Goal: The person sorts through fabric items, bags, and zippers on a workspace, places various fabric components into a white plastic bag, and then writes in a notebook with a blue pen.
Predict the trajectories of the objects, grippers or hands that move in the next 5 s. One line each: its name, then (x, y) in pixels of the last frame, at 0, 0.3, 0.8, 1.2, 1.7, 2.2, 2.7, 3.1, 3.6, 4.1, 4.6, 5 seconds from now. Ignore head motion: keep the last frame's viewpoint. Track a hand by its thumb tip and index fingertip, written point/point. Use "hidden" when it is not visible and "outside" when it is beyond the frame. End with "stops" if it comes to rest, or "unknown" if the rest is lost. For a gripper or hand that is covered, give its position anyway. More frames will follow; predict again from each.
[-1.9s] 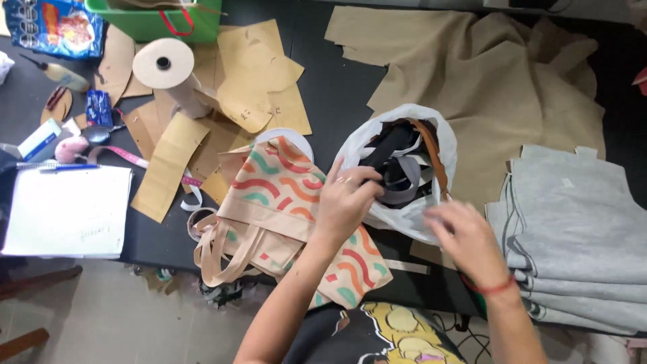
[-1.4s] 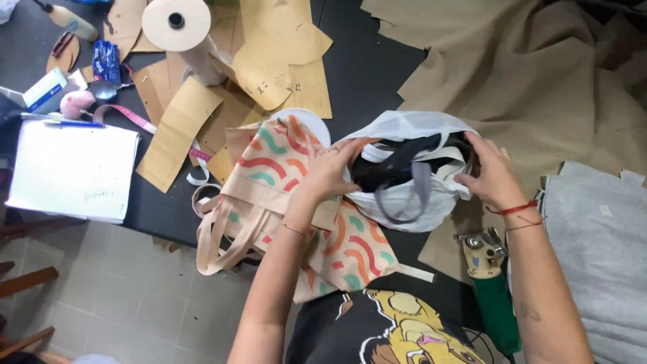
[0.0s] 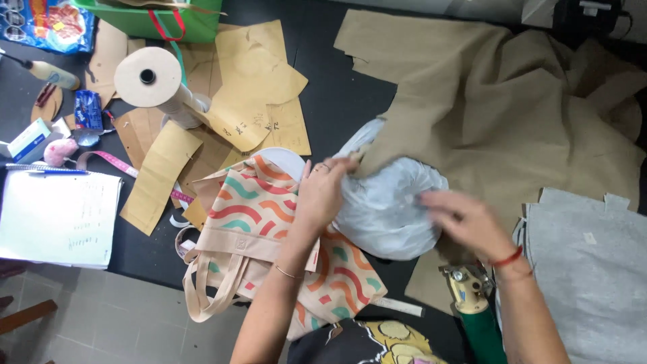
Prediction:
white plastic bag: (389, 204) (390, 201) (499, 85) (532, 112) (552, 128) stops
bundle of assorted zippers: hidden hidden (381, 233) (373, 181) (378, 181) (371, 176) (373, 173) (372, 179) (370, 185) stops
light grey zipper: hidden hidden (408, 206) (408, 206) (408, 206) (408, 206) (408, 206) (397, 175) (383, 131) (487, 180) (514, 246) (551, 306)
left hand: (338, 182)/(354, 168) (364, 185)/(357, 184) (377, 84)/(373, 41) (373, 207)/(383, 200) (348, 174)/(345, 137) (363, 180)/(364, 161) (343, 189)/(346, 174) (345, 217)/(351, 208) (356, 205)/(351, 176) (391, 208)/(381, 184) (390, 243)/(386, 245) (437, 299)/(428, 299)
right hand: (427, 219)/(419, 205) (425, 179)/(425, 175) unknown

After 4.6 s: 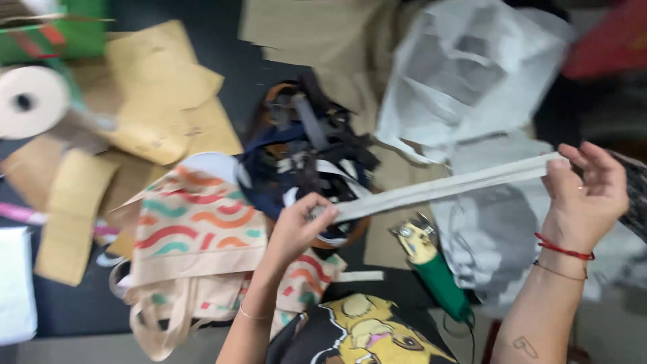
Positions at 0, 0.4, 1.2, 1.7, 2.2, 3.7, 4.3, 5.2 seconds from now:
bundle of assorted zippers: (303, 162) (303, 162) (303, 162) (303, 162) (313, 160) (314, 166) (314, 166) (296, 113)
light grey zipper: (445, 187) (488, 232) (488, 221) (340, 142) (383, 155) stops
white zipper: (311, 203) (311, 203) (311, 203) (311, 203) (313, 205) (337, 197) (337, 197) (316, 90)
long navy zipper: hidden hidden hidden hidden hidden (244, 192) (250, 158) hidden
bunch of tan zippers: (319, 220) (319, 220) (319, 220) (319, 220) (319, 220) (319, 220) (319, 220) (246, 133)
left hand: (335, 213)/(332, 216) (392, 254)/(384, 257) (373, 245)/(367, 246) (282, 195)/(291, 185) (291, 224)/(290, 216) (108, 300)/(111, 304) (276, 234)/(289, 205) (223, 124)/(238, 93)
right hand: (555, 162)/(585, 150) (584, 210)/outside (584, 202)/(597, 198) (401, 184)/(403, 177) (336, 215)/(331, 204) (353, 121)/(340, 120) (347, 223)/(351, 165) (344, 105)/(337, 79)

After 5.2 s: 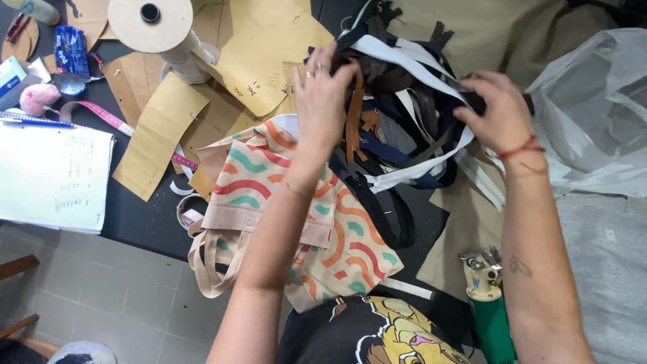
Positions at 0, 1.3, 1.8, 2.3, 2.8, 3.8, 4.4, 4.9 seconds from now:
white plastic bag: (591, 113) (591, 113) (591, 113) (591, 113) (622, 125) (420, 253) (396, 224) (417, 217)
bundle of assorted zippers: (404, 106) (396, 87) (396, 84) (395, 97) (394, 92) (394, 92) (394, 92) (388, 86)
white zipper: (435, 86) (458, 92) (472, 86) (461, 100) (470, 102) (470, 102) (470, 102) (452, 73)
left hand: (328, 96)/(356, 68) (361, 198)/(371, 172) (376, 167)/(387, 150) (402, 161)/(416, 143) (426, 215)/(444, 188) (366, 210)/(375, 204) (324, 210)/(305, 199) (372, 226)/(367, 202)
right hand: (461, 112)/(465, 81) (404, 209)/(411, 191) (459, 125)/(460, 108) (458, 245)/(459, 232) (614, 164)/(643, 154) (493, 244)/(485, 212) (445, 183)/(477, 138) (400, 115)/(366, 79)

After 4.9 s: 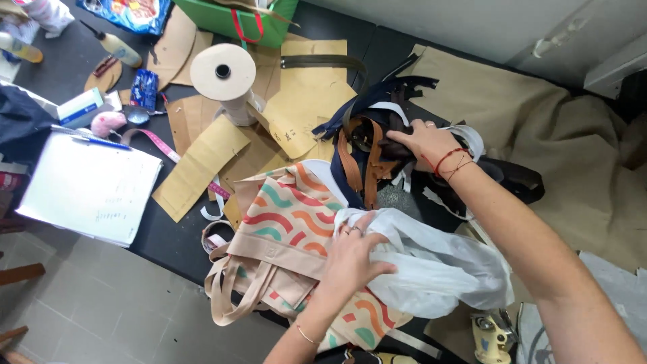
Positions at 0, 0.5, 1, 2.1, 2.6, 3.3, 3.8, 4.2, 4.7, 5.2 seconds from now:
white plastic bag: (430, 263) (434, 240) (442, 245) (452, 264) (469, 285) (456, 278) (438, 279) (445, 271) (435, 270) (436, 259)
bundle of assorted zippers: (409, 142) (503, 114) (399, 238) (418, 259) (407, 273) (403, 271) (397, 276) (401, 270) (399, 261) (396, 256)
white zipper: (467, 136) (577, 49) hidden (442, 263) hidden hidden hidden hidden hidden hidden
dark brown zippers: (516, 180) (516, 180) (516, 180) (516, 180) (516, 180) (507, 219) (461, 248) (412, 278) (416, 237) (413, 237)
olive green zipper: (334, 61) (334, 61) (334, 61) (334, 61) (334, 61) (334, 61) (334, 61) (334, 61) (334, 61) (338, 74)
left hand: (388, 264)/(384, 241) (371, 254)/(395, 201) (376, 249)/(386, 215) (355, 237)/(347, 241) (340, 261)/(356, 240) (348, 279)/(360, 242) (343, 283)/(346, 232) (341, 282)/(350, 231) (345, 282)/(364, 234) (343, 281)/(362, 230)
right hand: (419, 167)/(391, 133) (542, 134)/(530, 117) (412, 265)/(410, 257) (561, 282)/(560, 275) outside/(615, 346) (511, 232)/(517, 212) unknown

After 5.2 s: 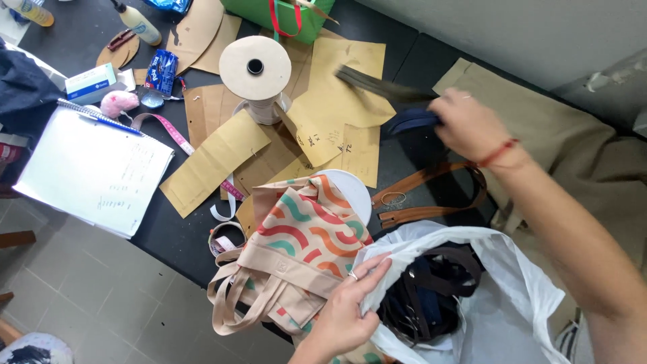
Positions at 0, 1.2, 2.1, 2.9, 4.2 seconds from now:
white plastic bag: (465, 298) (435, 320) (436, 315) (419, 290) outside
bundle of assorted zippers: (427, 293) (430, 327) (437, 309) (427, 295) outside
olive green zipper: (389, 89) (433, 271) (521, 318) (395, 306) hidden
bunch of navy zippers on a ring: (414, 119) (430, 348) (437, 334) (434, 321) outside
bunch of tan zippers: (430, 192) (431, 186) (497, 320) (429, 272) outside
left hand: (365, 312)/(391, 259) (367, 351)/(394, 294) (383, 312)/(388, 252) outside/(384, 359) outside
right hand: (444, 125)/(434, 112) (405, 217)/(384, 189) (552, 325)/(584, 308) (493, 242)/(497, 245) outside

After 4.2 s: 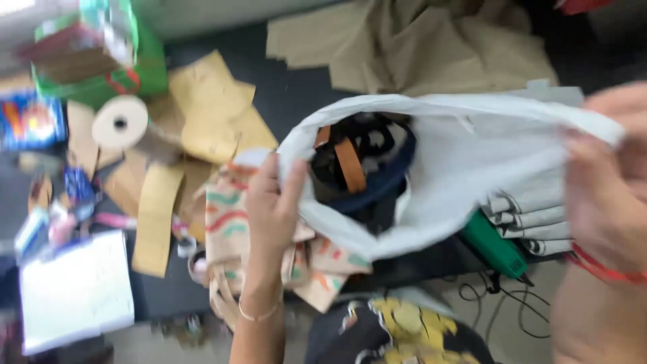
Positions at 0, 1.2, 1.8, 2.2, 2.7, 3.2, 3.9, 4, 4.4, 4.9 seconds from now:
patterned beige tote bags: (253, 238) (253, 238) (253, 238) (253, 238) (281, 234) (388, 121) (271, 176) stops
white spiral notebook: (77, 293) (77, 293) (77, 293) (77, 293) (77, 293) (77, 293) (52, 286) (70, 285) (54, 298) (28, 255)
blue pen: (60, 243) (60, 243) (60, 243) (60, 243) (60, 243) (60, 243) (60, 243) (51, 246) (99, 229) (322, 274)
left hand: (308, 166)/(291, 192) outside outside (292, 291)/(262, 281) (242, 270)/(207, 267) (265, 279)/(258, 265) (101, 311)/(99, 321) (98, 306)/(99, 316) (76, 311)/(71, 326) (29, 338)/(10, 324)
right hand: (557, 147)/(566, 130) outside (569, 362)/(568, 327) (384, 267)/(378, 256) (290, 203)/(304, 193) (405, 104)/(402, 91) (93, 252)/(76, 254) (83, 244)/(61, 246) (107, 237)/(96, 237) (314, 269)/(313, 248)

